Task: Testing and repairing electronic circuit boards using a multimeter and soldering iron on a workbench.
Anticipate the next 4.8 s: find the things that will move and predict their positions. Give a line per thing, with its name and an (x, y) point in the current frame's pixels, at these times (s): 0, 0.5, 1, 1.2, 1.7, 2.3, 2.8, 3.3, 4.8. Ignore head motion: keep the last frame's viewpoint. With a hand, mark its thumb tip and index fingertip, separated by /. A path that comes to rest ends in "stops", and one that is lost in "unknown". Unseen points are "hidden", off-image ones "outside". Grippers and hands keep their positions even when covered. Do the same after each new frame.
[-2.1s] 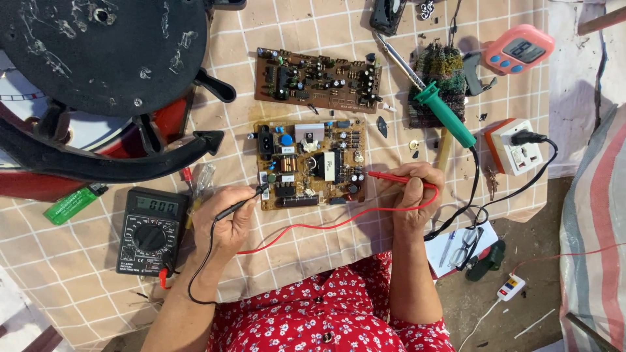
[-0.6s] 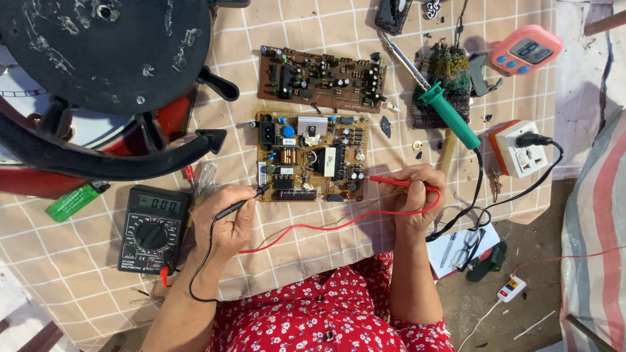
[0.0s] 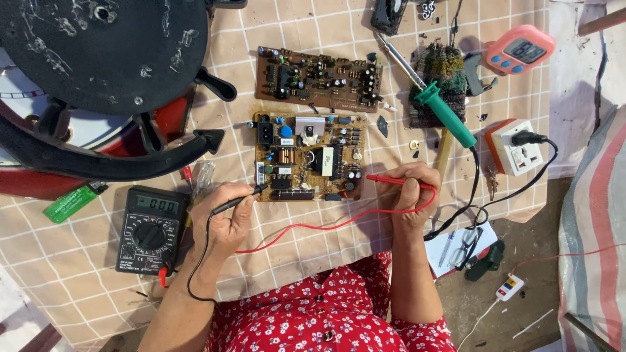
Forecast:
right hand: (418, 178)/(410, 177) (410, 179)/(404, 178) (420, 181)/(413, 180) (418, 182)/(412, 181) (418, 180)/(410, 179) (413, 181)/(405, 180) (408, 181)/(402, 180) (406, 181)/(400, 180) (402, 182)/(397, 179)

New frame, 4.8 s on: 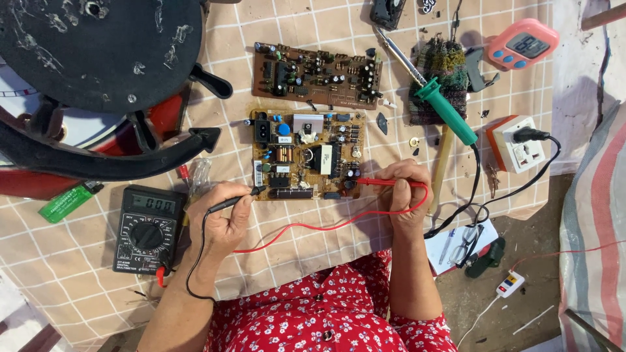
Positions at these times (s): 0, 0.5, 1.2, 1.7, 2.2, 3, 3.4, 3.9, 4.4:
black multimeter probe: (230, 202) (230, 201) (233, 217) (232, 222) (230, 225) (235, 222) (236, 216) stops
red multimeter probe: (379, 182) (380, 182) (385, 201) (378, 199) (373, 202) (384, 206) (378, 197) stops
left hand: (249, 193)/(251, 191) (248, 193)/(250, 191) (251, 208)/(253, 205) (250, 212)/(253, 209) (247, 216)/(250, 213) (248, 213)/(252, 211) (252, 208)/(254, 205) stops
right hand: (402, 180)/(397, 177) (404, 178)/(399, 175) (406, 207)/(400, 204) (399, 207)/(392, 202) (395, 210)/(391, 202) (410, 212)/(403, 207) (400, 206)/(395, 202) (399, 206)/(397, 199) (403, 204)/(400, 200)

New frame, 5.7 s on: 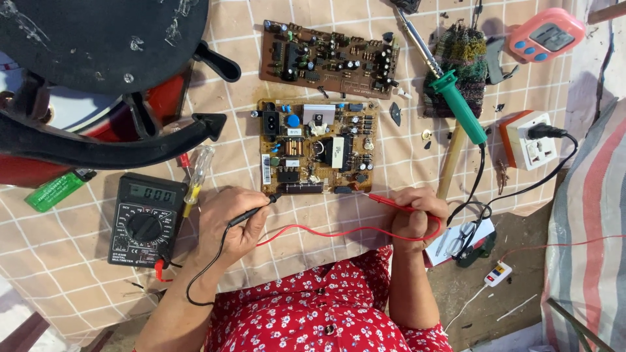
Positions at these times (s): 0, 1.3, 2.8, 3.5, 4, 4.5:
black multimeter probe: (249, 213) (252, 210) (253, 216) (259, 216) stops
red multimeter probe: (389, 202) (379, 201) (371, 205) stops
left hand: (269, 205)/(269, 204) (270, 205)/(270, 201) (273, 207)/(272, 210) (277, 208)/(277, 208) (278, 214)/(279, 211) (280, 214)/(281, 211)
right hand: (425, 210)/(421, 207) (402, 210)/(396, 206) (389, 218)/(381, 213) (387, 220)/(380, 212) (390, 216)/(382, 208) (390, 213)/(383, 205)

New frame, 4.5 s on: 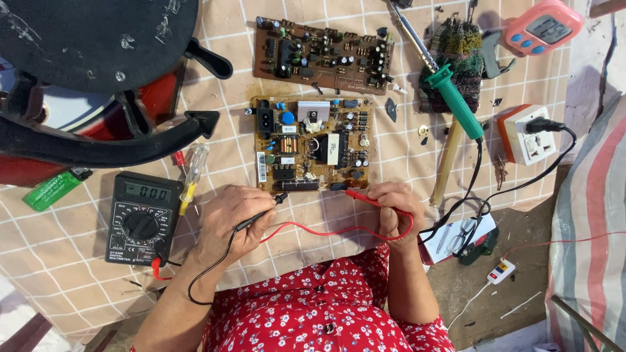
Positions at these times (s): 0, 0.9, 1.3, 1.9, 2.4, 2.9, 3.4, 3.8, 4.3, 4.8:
black multimeter probe: (257, 216) (257, 215) (257, 216) (259, 237) (288, 176) (283, 175) (256, 189) (240, 178) (232, 177) (233, 166)
red multimeter probe: (367, 199) (368, 198) (371, 199) (420, 189) (433, 143) (404, 132) (401, 133) (402, 132) (401, 132) (396, 126)
left hand: (274, 211)/(275, 209) (274, 211)/(275, 208) (274, 212)/(274, 209) (280, 235)/(280, 221) (306, 166)/(304, 161) (301, 166)/(299, 160) (279, 180)/(281, 172) (253, 166)/(255, 160) (247, 165)/(248, 163) (250, 154)/(251, 151)
right hand: (386, 209)/(379, 202) (387, 207)/(380, 199) (389, 206)/(382, 199) (449, 189)/(436, 188) (460, 145)/(448, 133) (426, 128)/(417, 119) (428, 134)/(420, 125) (431, 131)/(424, 122) (435, 132)/(424, 125) (430, 126)/(421, 120)

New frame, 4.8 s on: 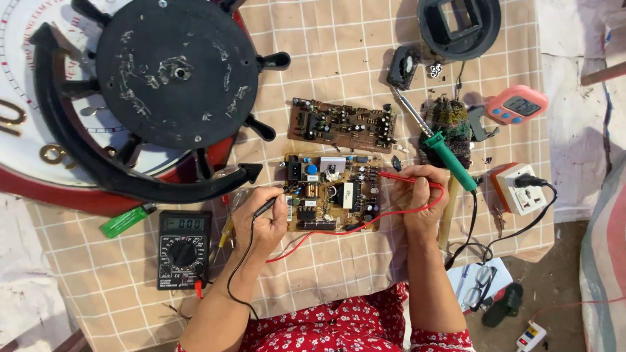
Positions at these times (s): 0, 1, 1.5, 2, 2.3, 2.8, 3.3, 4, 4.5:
right hand: (425, 177)/(418, 173) (425, 176)/(420, 172) (427, 178)/(421, 174) (437, 179)/(428, 175) (432, 178)/(425, 174) (431, 177)/(424, 173) (430, 177)/(423, 174) (428, 176)/(422, 173) (440, 180)/(431, 176)

